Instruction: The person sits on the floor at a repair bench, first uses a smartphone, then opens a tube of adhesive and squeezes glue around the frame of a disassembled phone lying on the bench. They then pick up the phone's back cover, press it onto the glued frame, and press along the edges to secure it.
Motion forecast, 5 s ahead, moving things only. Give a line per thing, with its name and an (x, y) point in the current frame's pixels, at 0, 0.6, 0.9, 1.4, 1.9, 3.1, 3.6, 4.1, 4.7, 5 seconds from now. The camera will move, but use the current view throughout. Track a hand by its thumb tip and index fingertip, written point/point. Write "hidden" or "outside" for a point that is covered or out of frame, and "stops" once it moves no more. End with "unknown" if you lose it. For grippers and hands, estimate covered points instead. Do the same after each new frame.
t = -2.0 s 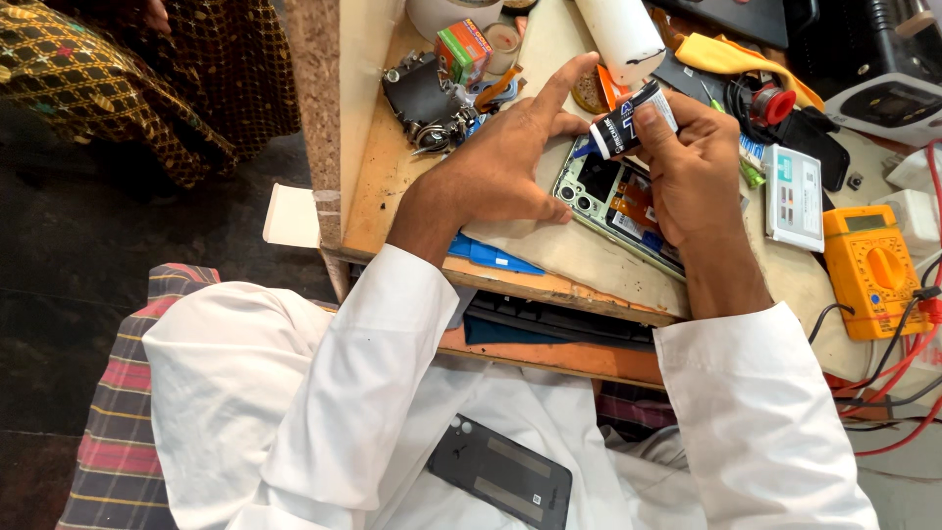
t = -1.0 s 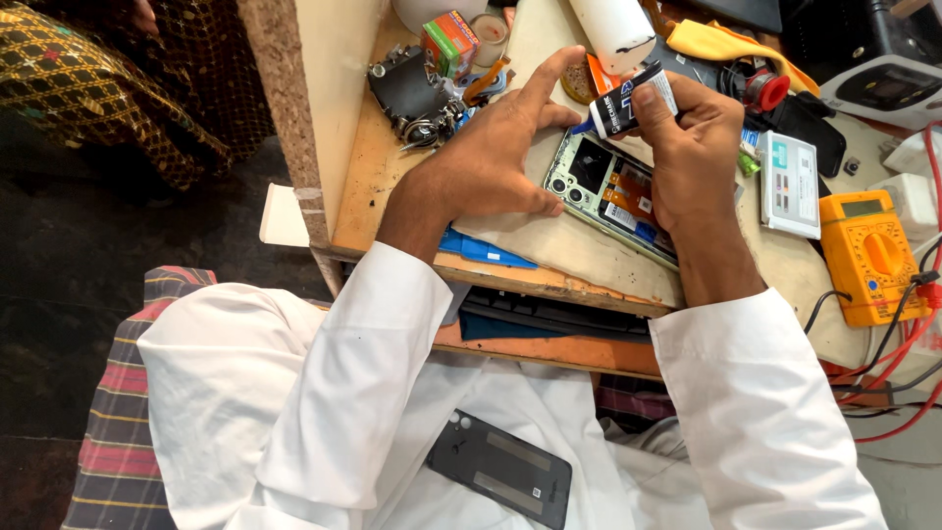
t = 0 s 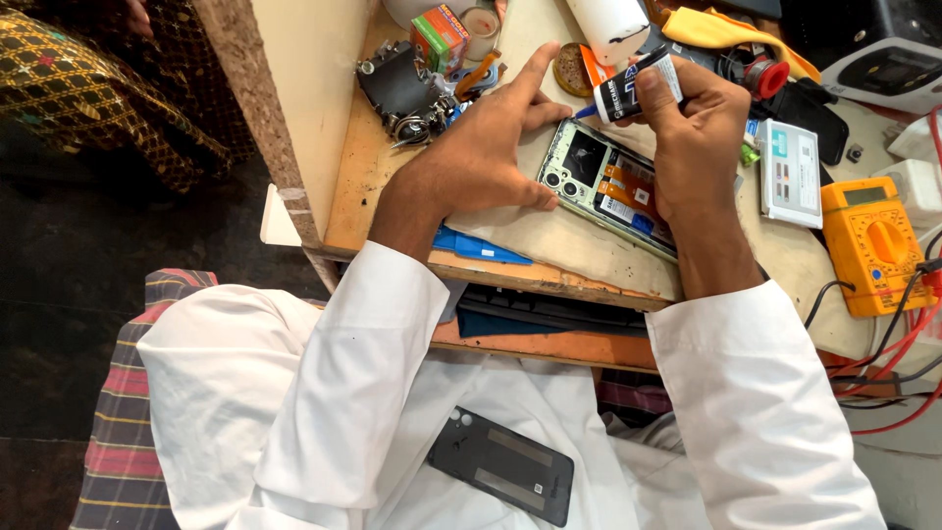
black adhesive tube with blue nozzle: (633, 88) (661, 97) (667, 101) (683, 116) (706, 134) (773, 169) (796, 180) (797, 178) (811, 177) (815, 183)
left hand: (557, 210)/(550, 36) (557, 208)/(560, 49) (559, 210)/(564, 51) (561, 214)/(588, 68) (562, 215)/(595, 78) (567, 216)/(601, 83) (567, 216)/(602, 84) stops
right hand: (642, 68)/(624, 74) (669, 74)/(650, 91) (676, 78)/(658, 97) (691, 95)/(673, 110) (713, 117)/(700, 117) (782, 152)/(768, 151) (804, 163)/(793, 164) (788, 176)/(789, 155) (835, 155)/(806, 147) (837, 160)/(808, 155)

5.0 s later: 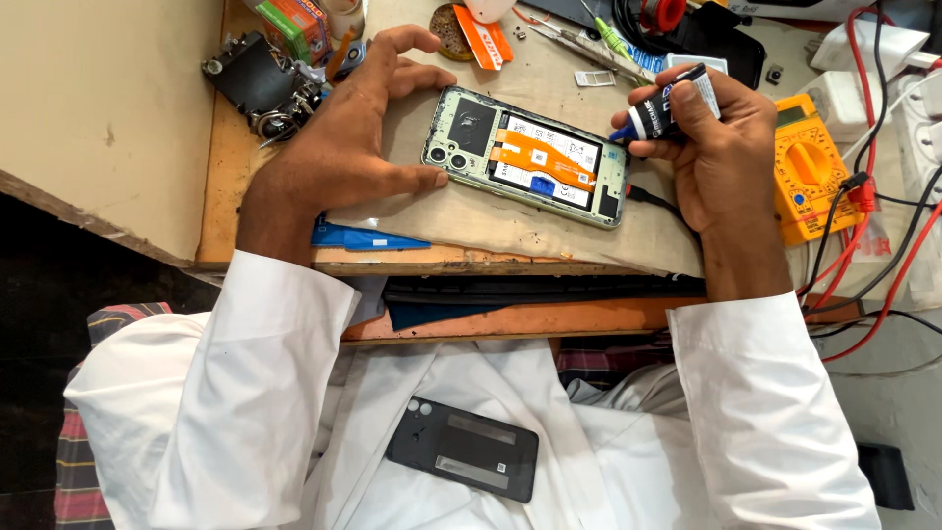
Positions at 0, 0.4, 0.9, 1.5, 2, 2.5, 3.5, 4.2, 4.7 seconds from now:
black adhesive tube with blue nozzle: (671, 107) (682, 110) (696, 109) (706, 119) (705, 129) (699, 137) (697, 169) (692, 188) (683, 183)
left hand: (438, 185)/(430, 43) (440, 184)/(432, 41) (440, 180)/(433, 40) (442, 182)/(434, 44) (442, 182)/(433, 33) (437, 176)/(417, 18) (441, 175)/(429, 47) (440, 180)/(436, 67) (433, 179)/(425, 55)
right hand: (683, 79)/(661, 80) (698, 78)/(675, 79) (713, 76)/(689, 75) (717, 86)/(692, 94) (711, 99)/(690, 103) (702, 108)/(684, 108) (708, 137)/(690, 133) (704, 157)/(681, 158) (721, 149)/(690, 144)

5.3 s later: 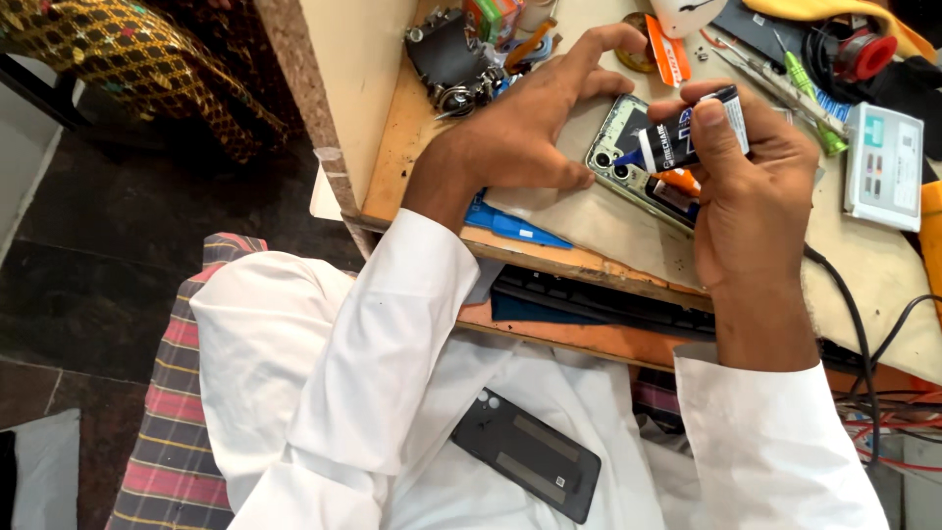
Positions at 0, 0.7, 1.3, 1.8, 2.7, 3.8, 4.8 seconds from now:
black adhesive tube with blue nozzle: (689, 134) (665, 121) (671, 130) (688, 143) (711, 159) (752, 183) (797, 207)
left hand: (582, 180)/(637, 46) (568, 166)/(625, 61) (572, 170)/(629, 51) (578, 166)/(624, 53) (579, 172)/(624, 59) (575, 168)/(623, 62) (574, 169)/(628, 75)
right hand: (709, 102)/(688, 95) (671, 91)/(657, 79) (675, 100)/(663, 90) (694, 111)/(683, 102) (715, 125)/(704, 118) (759, 148)/(750, 135) (808, 176)/(796, 167)

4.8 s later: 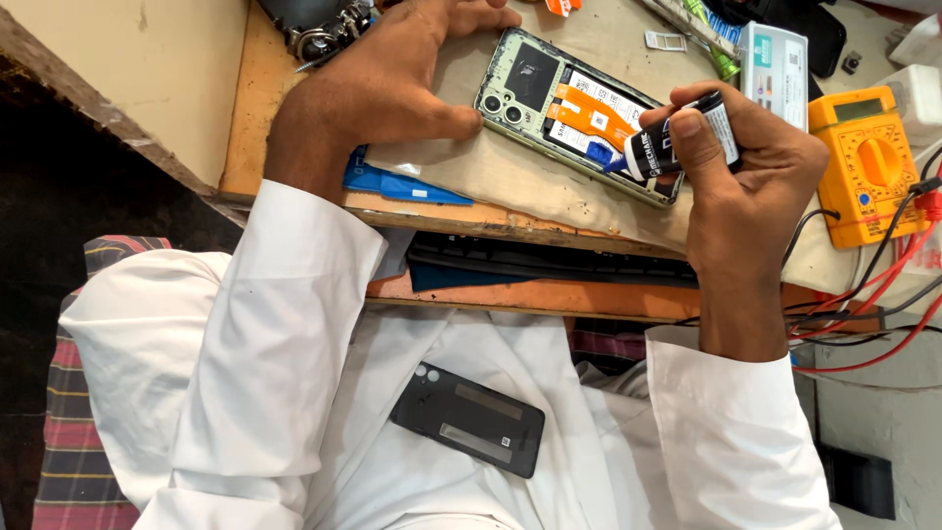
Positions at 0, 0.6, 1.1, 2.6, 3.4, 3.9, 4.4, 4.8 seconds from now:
black adhesive tube with blue nozzle: (677, 140) (698, 152) (725, 163) (761, 164) (766, 111) outside outside outside
left hand: (467, 122)/(507, 13) (469, 123)/(509, 17) (471, 121)/(508, 16) (472, 118)/(487, 30) (476, 105)/(498, 8) (484, 78)/outside (480, 71)/outside (483, 73)/outside
right hand: (682, 106)/(675, 99) (701, 117)/(699, 103) (729, 131)/(726, 117) (750, 133)/(753, 119) (763, 95)/(759, 83) outside outside outside

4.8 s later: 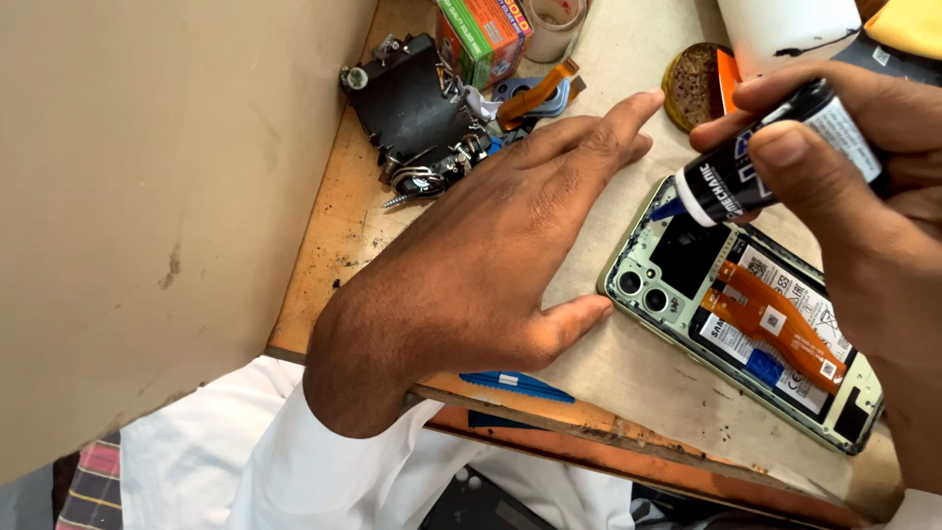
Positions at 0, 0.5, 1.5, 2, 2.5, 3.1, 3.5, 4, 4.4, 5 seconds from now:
black adhesive tube with blue nozzle: (771, 159) (791, 140) (910, 206) outside outside outside outside (716, 290) (702, 286) (698, 283)
dark grey phone back cover: (483, 505) (483, 505) (483, 505) (483, 505) (483, 505) (544, 501) (613, 493) (661, 492) (663, 506) (665, 508)
left hand: (606, 313)/(651, 76) (602, 314)/(652, 83) (587, 322)/(657, 106) (609, 341)/(713, 125) outside outside outside (584, 499)/(627, 477) (584, 515)/(627, 491) (580, 521)/(622, 500)
right hand: (770, 132)/(739, 100) (793, 107)/(770, 82) (880, 169)/(870, 147) outside outside outside outside (707, 277)/(695, 236) (693, 271)/(682, 232) (683, 270)/(676, 227)

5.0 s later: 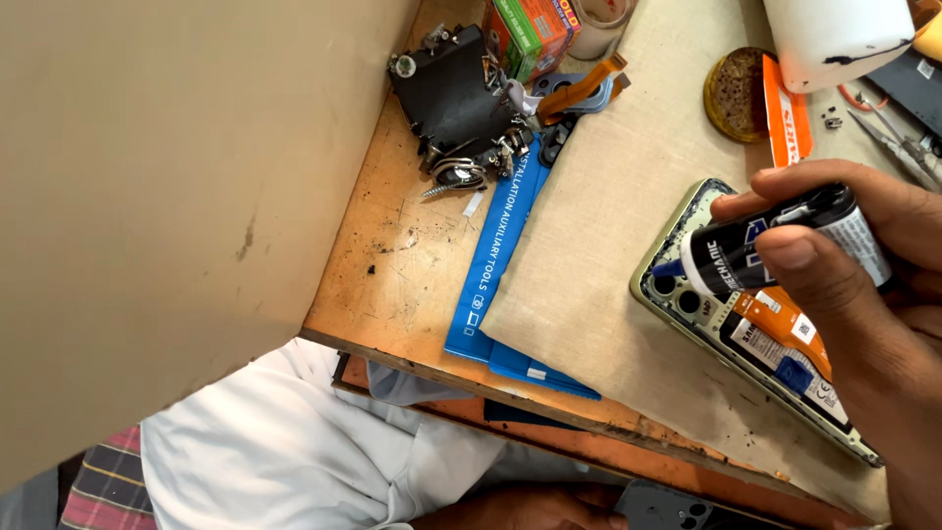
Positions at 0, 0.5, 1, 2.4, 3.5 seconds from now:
black adhesive tube with blue nozzle: (777, 247) (792, 283) (795, 285) (810, 259) (868, 381)
dark grey phone back cover: (674, 509) (673, 512) (669, 519) (650, 528) outside
left hand: (597, 515)/(639, 496) (591, 521)/(632, 503) outside/(635, 514) outside outside
right hand: (765, 229)/(749, 187) (776, 256)/(758, 228) (780, 268)/(760, 228) (789, 241)/(781, 197) (859, 368)/(840, 315)

